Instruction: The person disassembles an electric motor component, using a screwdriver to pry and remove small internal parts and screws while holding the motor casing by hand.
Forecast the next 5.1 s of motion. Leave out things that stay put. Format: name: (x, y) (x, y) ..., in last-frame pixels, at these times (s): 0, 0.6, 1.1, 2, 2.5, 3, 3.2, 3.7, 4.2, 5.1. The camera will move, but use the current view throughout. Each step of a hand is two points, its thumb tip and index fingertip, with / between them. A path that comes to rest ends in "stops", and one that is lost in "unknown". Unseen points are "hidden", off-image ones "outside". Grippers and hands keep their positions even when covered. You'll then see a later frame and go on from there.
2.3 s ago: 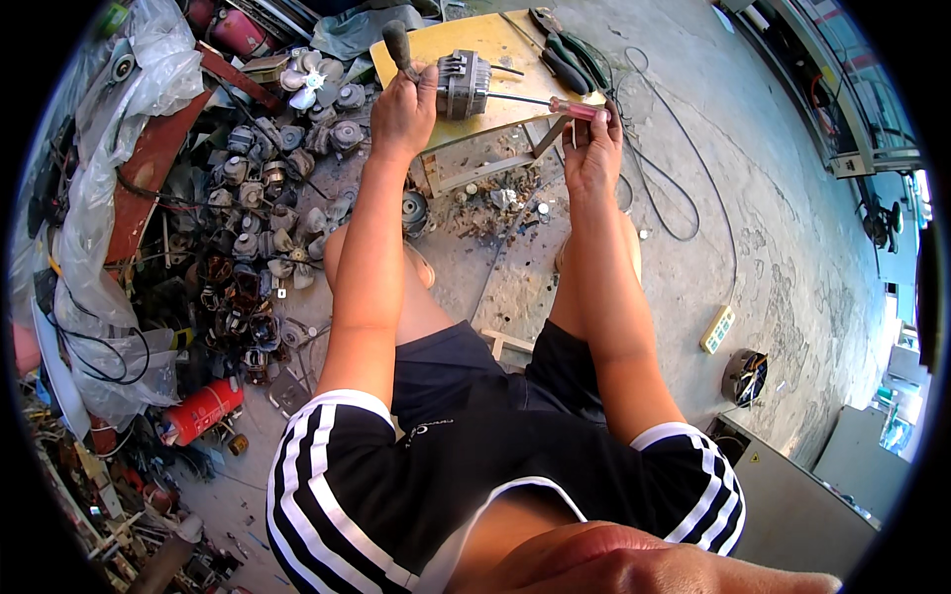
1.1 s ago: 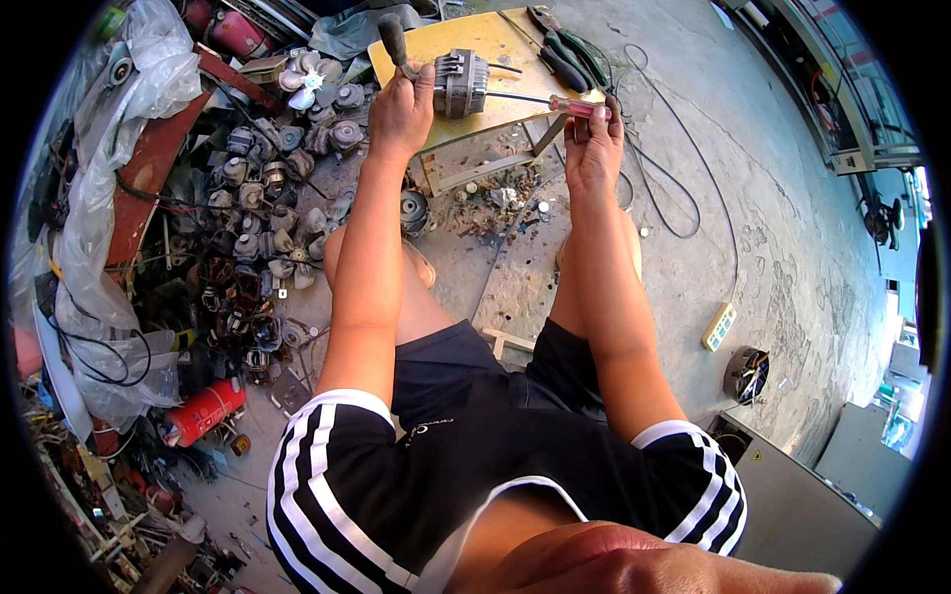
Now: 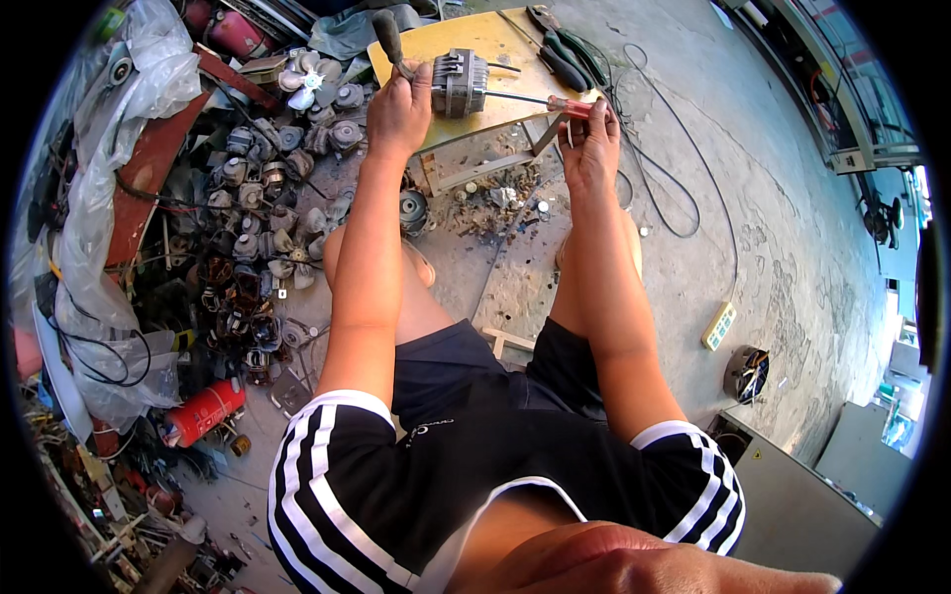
red-handled screwdriver: (548, 102) (552, 98) (547, 99) (567, 143) (528, 148) (515, 127) (511, 129) (508, 117) (510, 117) (538, 106)
ratchet wrench with dark green handle: (395, 58) (397, 55) (393, 57) (372, 57) (387, 72) (399, 74) (403, 74) (406, 65) (405, 66) (422, 60)
left hand: (425, 66)/(419, 72) (427, 65)/(422, 71) (423, 66)/(419, 71) (407, 66)/(403, 74) (426, 89)/(426, 88) (436, 101)/(433, 90) (437, 100)/(432, 93) (420, 83)/(420, 89) (420, 80)/(422, 86) (448, 85)/(449, 78)
right hand: (598, 106)/(603, 99) (602, 104)/(608, 95) (591, 103)/(599, 96) (611, 113)/(602, 112) (501, 85)/(500, 84) (487, 95)/(486, 93) (479, 97)/(481, 94) (481, 94)/(486, 89) (481, 98)/(489, 87) (501, 92)/(505, 87)

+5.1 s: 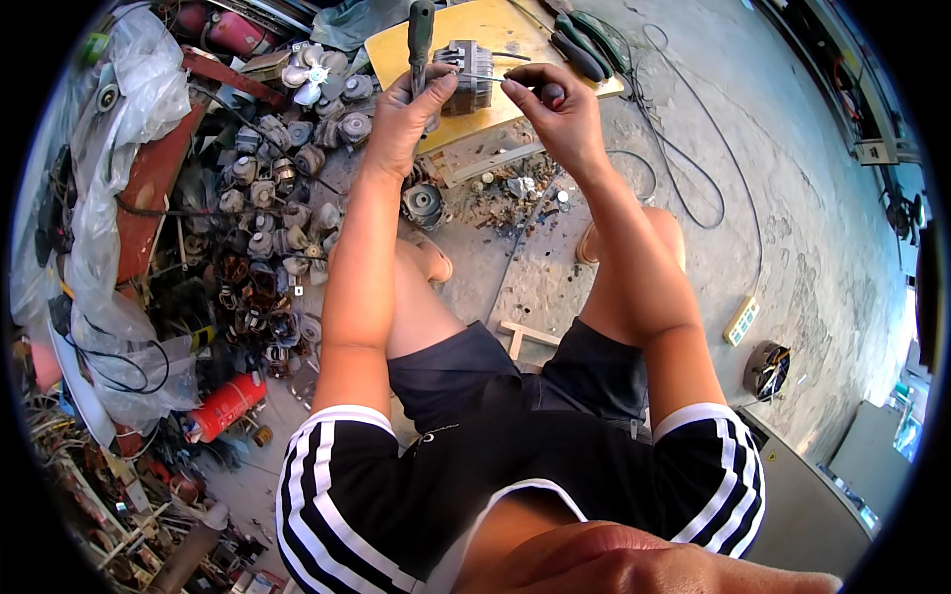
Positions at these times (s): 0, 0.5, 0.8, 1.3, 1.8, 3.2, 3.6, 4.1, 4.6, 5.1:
grey electric motor: (465, 77) (465, 77) (465, 77) (465, 77) (465, 77) (465, 77) (465, 77) (464, 76) (465, 76) (465, 52)
red-handled screwdriver: (550, 101) (553, 99) (551, 100) (553, 96) (552, 100) (580, 103) (598, 102) (508, 112) (514, 99) (525, 69)
ratchet wrench with dark green handle: (419, 56) (434, 60) (438, 62) (451, 56) (461, 59) (386, 58) (334, 91) (393, 72) (389, 71) (396, 61)
long thin motor bolt: (481, 79) (489, 80) (488, 81) (493, 79) (493, 85) (545, 51) stops
left hand: (449, 81)/(451, 74) (465, 83)/(466, 78) (467, 85)/(467, 80) (472, 82)/(471, 79) (477, 87)/(475, 85) (391, 67)/(409, 75) (354, 81)/(373, 80) (452, 100)/(431, 81) (449, 94)/(422, 88) (440, 72)/(422, 85)
right hand: (507, 87)/(512, 81) (512, 87)/(518, 80) (512, 87)/(518, 79) (510, 87)/(512, 88) (513, 89)/(516, 92) (582, 40)/(561, 52) (618, 68)/(598, 68) (480, 123)/(503, 106) (476, 104)/(496, 111) (492, 65)/(504, 70)

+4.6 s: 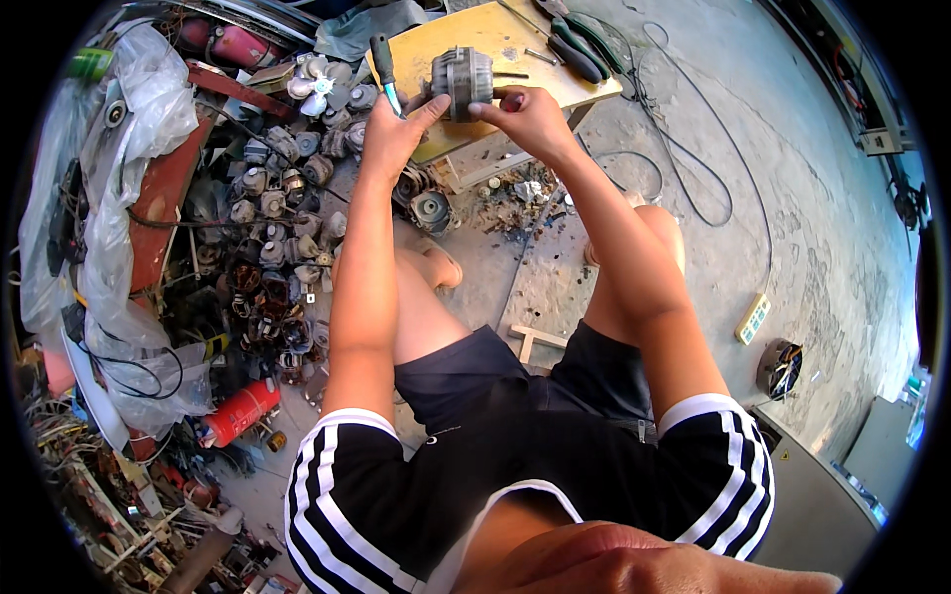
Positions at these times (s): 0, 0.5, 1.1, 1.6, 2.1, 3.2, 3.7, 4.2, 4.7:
grey electric motor: (462, 83) (461, 59) (455, 66) stops
red-handled screwdriver: (513, 104) (522, 74) (569, 76) (575, 56) (556, 55) stops
ratchet wrench with dark green handle: (388, 82) (394, 72) (373, 76) (358, 92) (356, 69) (364, 74) (372, 66) (380, 70) (384, 67)
left hand: (447, 101)/(421, 96) (437, 80)/(422, 94) (383, 75)/(404, 77) (378, 89)/(388, 75) (401, 86)/(398, 74) (395, 74)/(406, 82) (397, 69)/(408, 68) (404, 72)/(413, 70) (412, 70)/(420, 67)
right hand: (475, 110)/(496, 116) (489, 71)/(502, 76) (614, 29)/(578, 47) (630, 35)/(606, 52) (604, 35)/(586, 51) (607, 36)/(592, 58) (615, 33)/(599, 39) (626, 41)/(614, 35) (622, 42)/(618, 35)

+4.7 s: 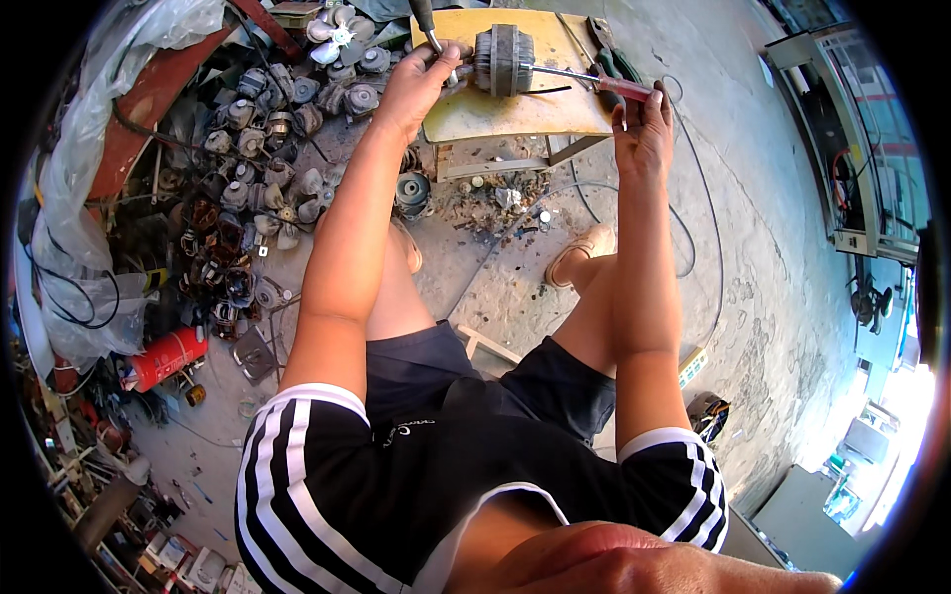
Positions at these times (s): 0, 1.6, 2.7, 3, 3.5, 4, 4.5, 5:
ratchet wrench with dark green handle: (431, 36) (434, 36) (429, 37) (426, 34) (444, 35) (443, 59) (441, 50) (444, 45)
left hand: (459, 49)/(465, 48) (462, 51)/(465, 49) (452, 52)/(460, 45) (451, 52)/(464, 45) (469, 58)/(481, 48) (472, 72)/(478, 45) (471, 70)/(473, 48) (475, 64)/(473, 43)

